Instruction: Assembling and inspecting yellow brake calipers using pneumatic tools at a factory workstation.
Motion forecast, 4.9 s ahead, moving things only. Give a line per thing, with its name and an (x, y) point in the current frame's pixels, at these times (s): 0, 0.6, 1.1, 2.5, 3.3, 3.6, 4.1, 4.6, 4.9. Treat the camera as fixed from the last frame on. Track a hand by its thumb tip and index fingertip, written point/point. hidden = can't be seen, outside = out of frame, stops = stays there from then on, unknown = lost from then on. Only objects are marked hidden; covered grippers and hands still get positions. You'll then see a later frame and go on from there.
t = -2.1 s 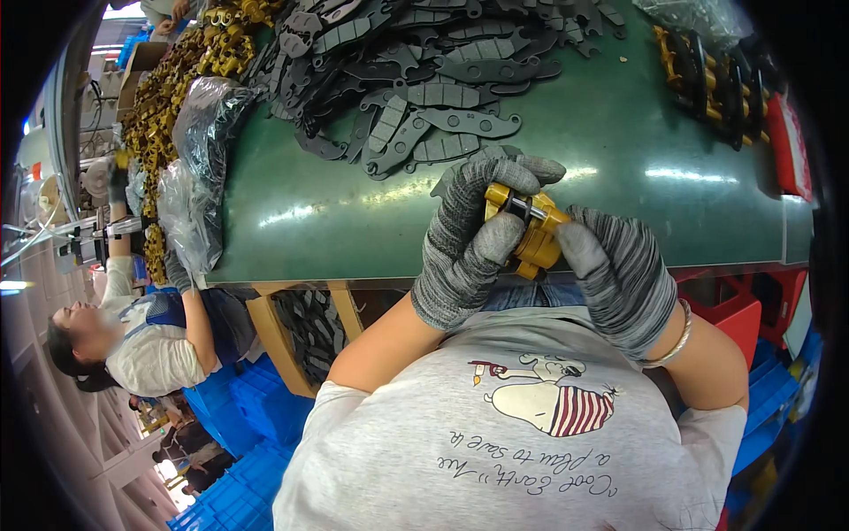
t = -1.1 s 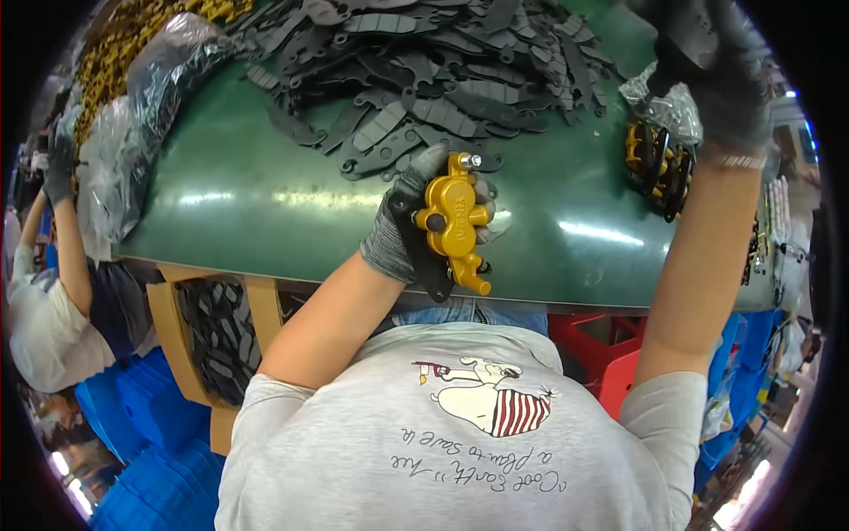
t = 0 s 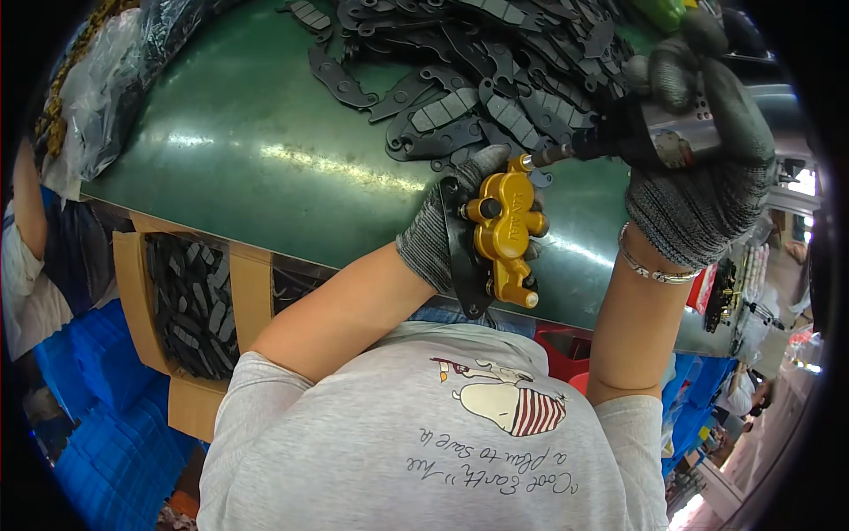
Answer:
yellow brake caliper with black bracket: (504, 226) (499, 232) (477, 219) (648, 184) stops
silver pneumatic screwdriver: (710, 129) (683, 132) (626, 48) hidden hidden hidden hidden hidden hidden
black bracket with two pins: hidden hidden hidden hidden hidden hidden (715, 318) (723, 299) (708, 269)
left hand: (493, 146)/(526, 176) (494, 158)/(525, 184) (484, 140)/(525, 178) (655, 178)/(640, 136) (438, 142)/(439, 118) (417, 51)/(429, 3) outside (359, 117)/(392, 89) (347, 140)/(368, 101)
right hand: (702, 119)/(704, 52) (693, 131)/(683, 51) (700, 113)/(669, 49) (710, 312)/(725, 314) (739, 322)/(744, 312) (708, 323)/(706, 307) (708, 313)/(710, 304) (732, 301)/(735, 288) (708, 274)/(711, 262)

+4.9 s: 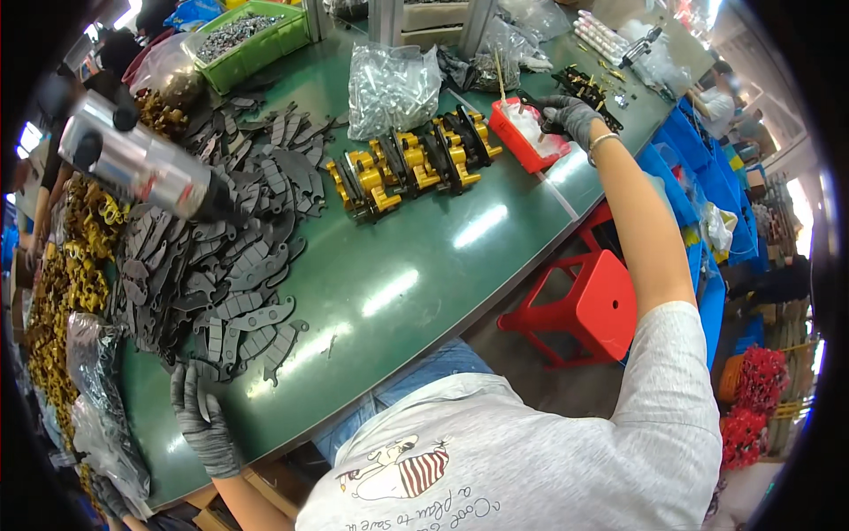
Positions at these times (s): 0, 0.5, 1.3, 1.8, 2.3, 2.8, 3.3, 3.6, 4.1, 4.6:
black bracket with two pins: (539, 109) (540, 114) (540, 118) (527, 138) (545, 201) (539, 209) (483, 214) (381, 280) (368, 309) (362, 316)
yellow twin-piston brake caliper body: hidden hidden hidden hidden hidden (110, 209) (183, 373) (329, 365) (340, 358) (340, 355)
left hand: (208, 393)/(194, 369) (182, 416)/(166, 398) unknown
right hand: (544, 112)/(535, 101) (544, 115)/(539, 107) (546, 121)/(540, 114) (533, 142)/(524, 138) (551, 225)/(530, 205) (547, 234)/(530, 201) (495, 233)/(479, 206) (398, 290)/(365, 262) (389, 316)/(365, 293) (381, 330)/(362, 299)

